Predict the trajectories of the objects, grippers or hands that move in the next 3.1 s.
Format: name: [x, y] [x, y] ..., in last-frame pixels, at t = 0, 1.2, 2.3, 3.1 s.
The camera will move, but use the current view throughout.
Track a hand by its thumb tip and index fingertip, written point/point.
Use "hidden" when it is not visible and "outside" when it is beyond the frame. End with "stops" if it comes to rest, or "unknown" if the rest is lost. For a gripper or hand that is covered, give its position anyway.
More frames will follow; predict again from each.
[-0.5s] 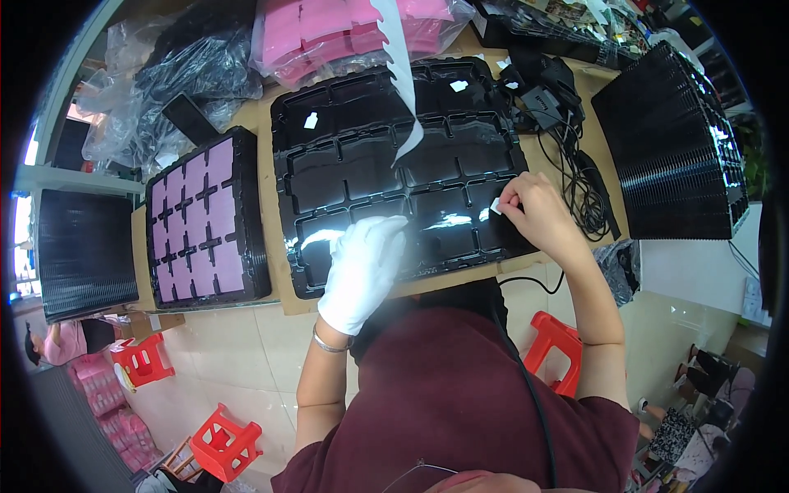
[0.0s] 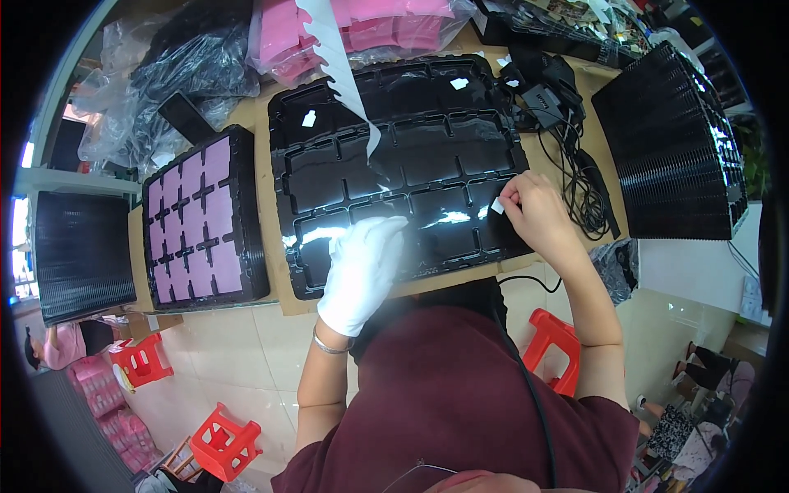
right hand: [505, 201]/[508, 194] [502, 208]/[508, 203] [460, 86]/[471, 84] [466, 81]/[473, 84]

